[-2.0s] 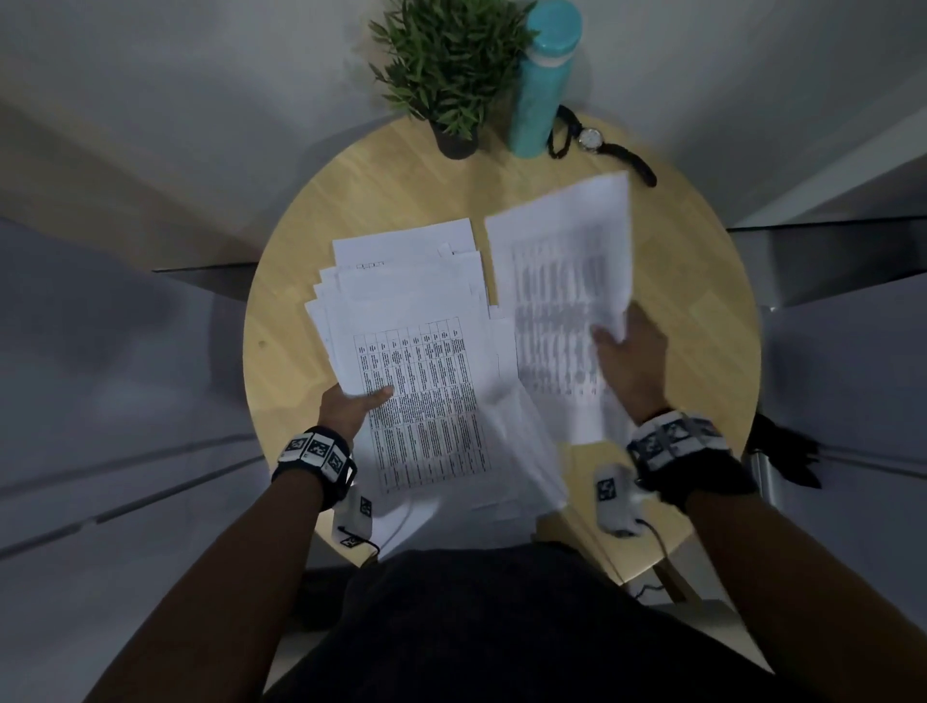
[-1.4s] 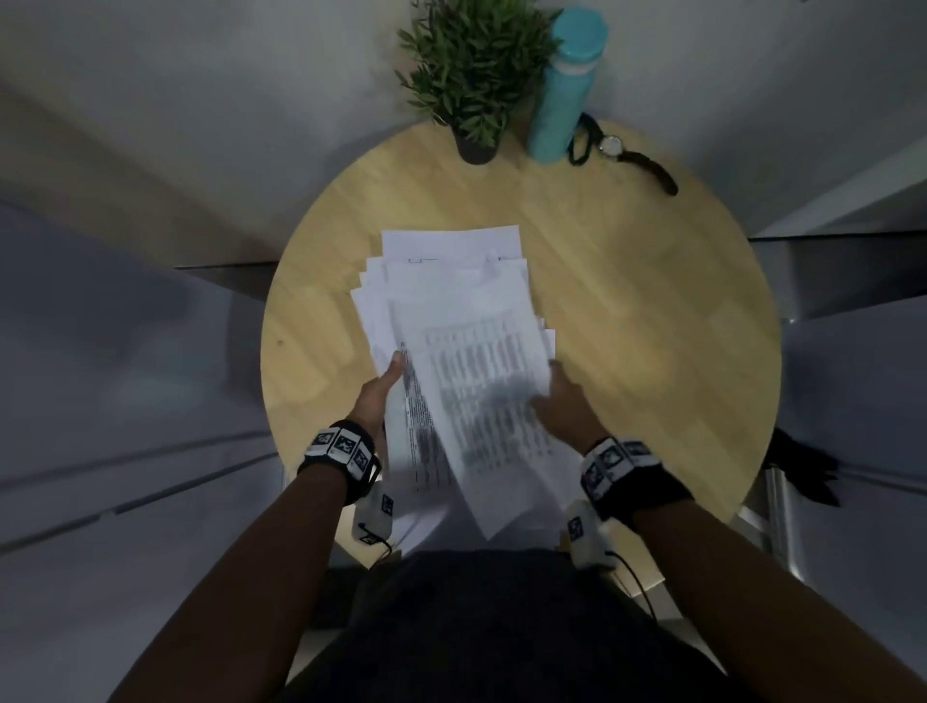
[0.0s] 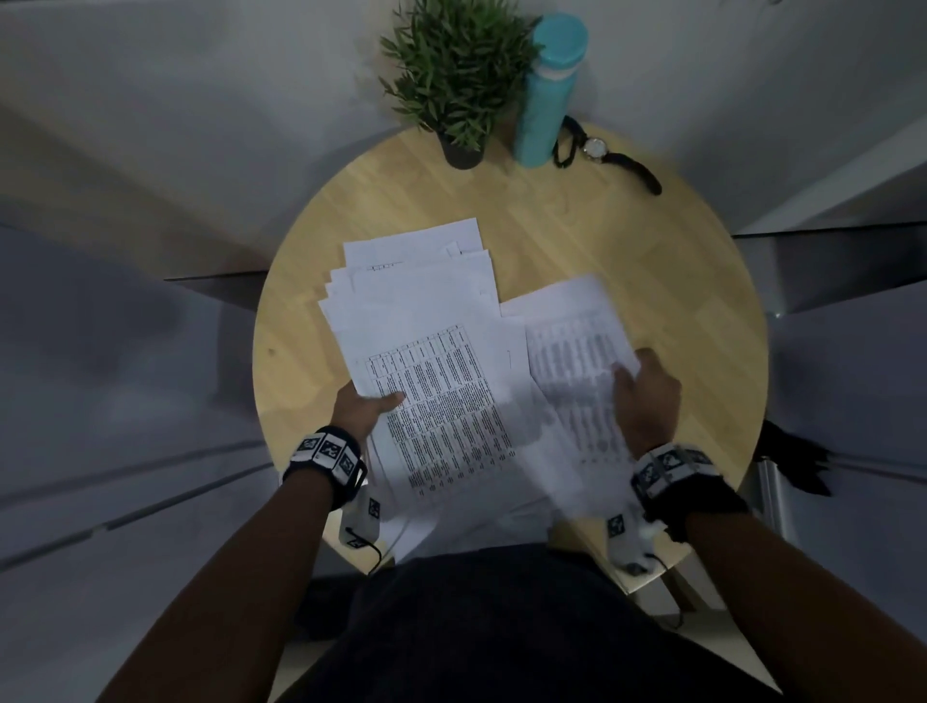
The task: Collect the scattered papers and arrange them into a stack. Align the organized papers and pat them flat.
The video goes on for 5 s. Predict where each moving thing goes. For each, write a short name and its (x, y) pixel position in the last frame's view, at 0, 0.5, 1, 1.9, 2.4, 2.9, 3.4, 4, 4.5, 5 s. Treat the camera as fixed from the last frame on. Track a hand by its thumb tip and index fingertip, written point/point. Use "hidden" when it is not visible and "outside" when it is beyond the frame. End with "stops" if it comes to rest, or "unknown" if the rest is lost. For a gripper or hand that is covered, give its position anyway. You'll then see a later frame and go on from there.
stack of printed papers: (432, 380) (434, 374) (479, 381) (516, 273) (516, 239) (518, 294) (523, 287) (526, 285) (542, 297) (535, 302)
printed paper sheet: (577, 391) (564, 332) (482, 391) hidden hidden hidden hidden hidden hidden hidden
left hand: (412, 392)/(387, 376) (407, 350)/(393, 357) (456, 388)/(437, 366) (458, 299)/(435, 271) (453, 267)/(434, 258) (446, 270)/(433, 259) (421, 214)/(398, 236) (433, 206)/(405, 217) (459, 224)/(443, 223) (397, 213)/(422, 236)
right hand: (613, 363)/(626, 358) (615, 297)/(631, 291) (532, 397)/(567, 361) (559, 313)/(590, 253) (570, 267)/(605, 239) (588, 302)/(603, 263) (634, 222)/(636, 209) (635, 220)/(649, 206) (696, 162)/(648, 210) (676, 165)/(667, 203)

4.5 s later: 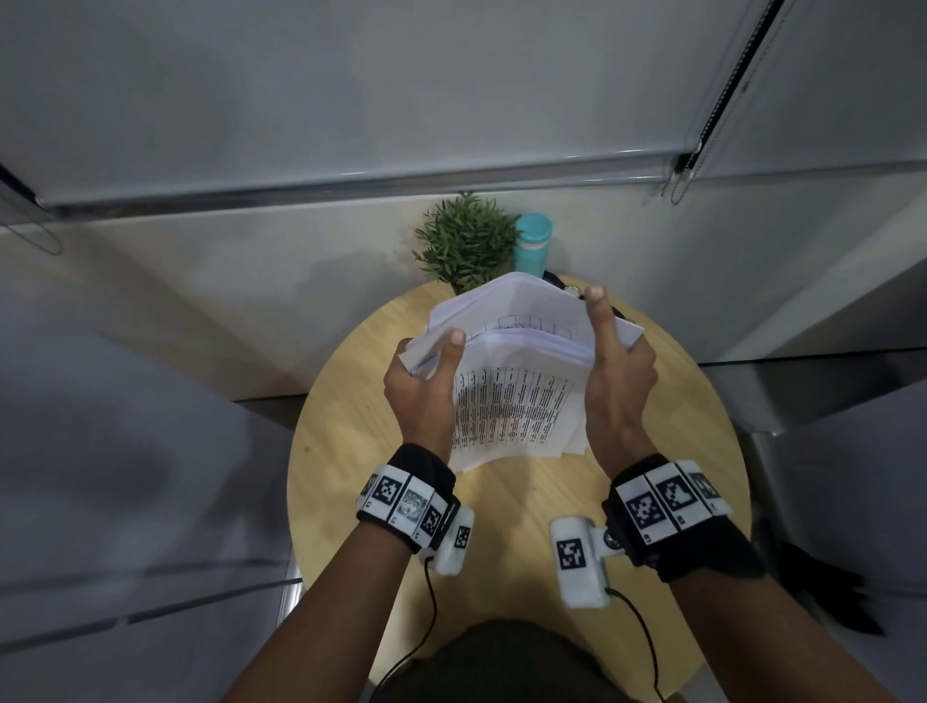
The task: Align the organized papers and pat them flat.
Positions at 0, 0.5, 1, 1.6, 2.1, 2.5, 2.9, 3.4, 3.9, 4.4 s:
stack of printed papers: (517, 374) (514, 378) (511, 386) (525, 352) (522, 383) (527, 375) (528, 373) (556, 312) (549, 398) (535, 397)
left hand: (462, 329)/(452, 330) (425, 322)/(439, 338) (473, 348)/(439, 338) (479, 334)/(459, 318) (459, 308)/(449, 329) (495, 315)/(471, 312) (516, 340)/(509, 343) (448, 313)/(446, 278) (472, 407)/(460, 388) (461, 399)/(450, 385)
right hand: (594, 291)/(581, 320) (587, 294)/(592, 316) (565, 339)/(579, 342) (560, 374)/(574, 354) (552, 386)/(587, 356) (562, 366)/(576, 353) (553, 355)/(564, 349) (641, 343)/(657, 307) (600, 419)/(613, 394) (596, 416)/(610, 397)

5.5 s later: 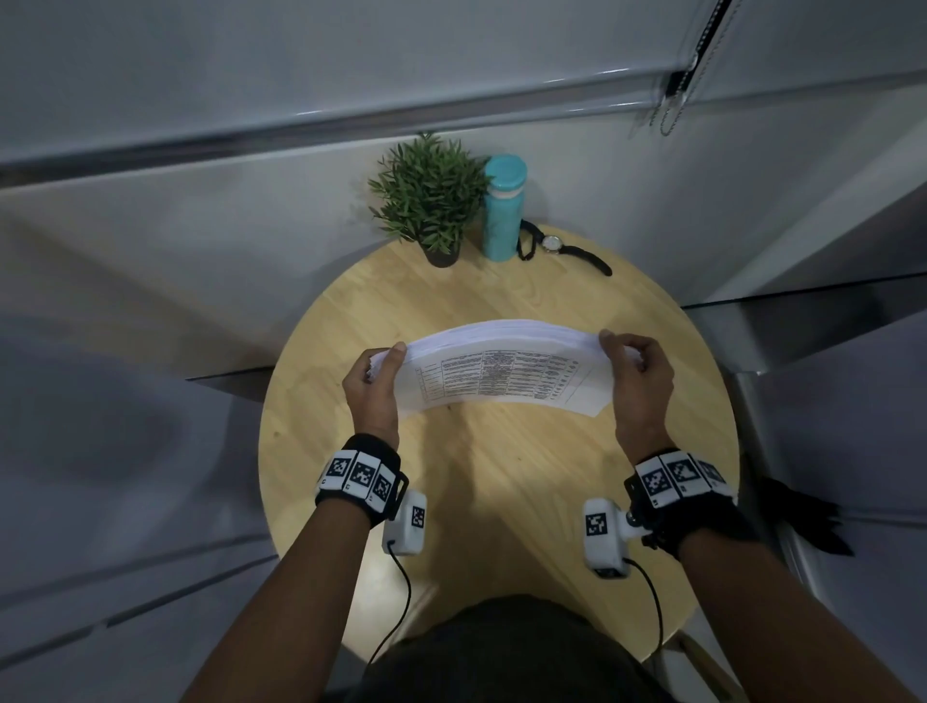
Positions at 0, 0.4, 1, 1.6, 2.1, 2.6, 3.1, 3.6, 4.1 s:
stack of printed papers: (503, 368) (508, 363) (495, 361) (495, 301) (485, 385) (492, 378) (487, 384) (518, 361) (578, 360)
left hand: (401, 347)/(403, 361) (439, 386)/(419, 362) (457, 297)/(478, 255) (438, 322)/(397, 290) (454, 393)/(436, 370) (449, 367)/(435, 357) (406, 331)/(413, 344) (476, 391)/(466, 377) (553, 367)/(526, 368)
right hand: (607, 334)/(612, 342) (583, 359)/(603, 352) (512, 327)/(526, 344) (531, 328)/(561, 273) (510, 408)/(524, 367) (523, 405)/(540, 371) (519, 395)/(535, 364) (552, 389)/(568, 403) (609, 360)/(627, 351)

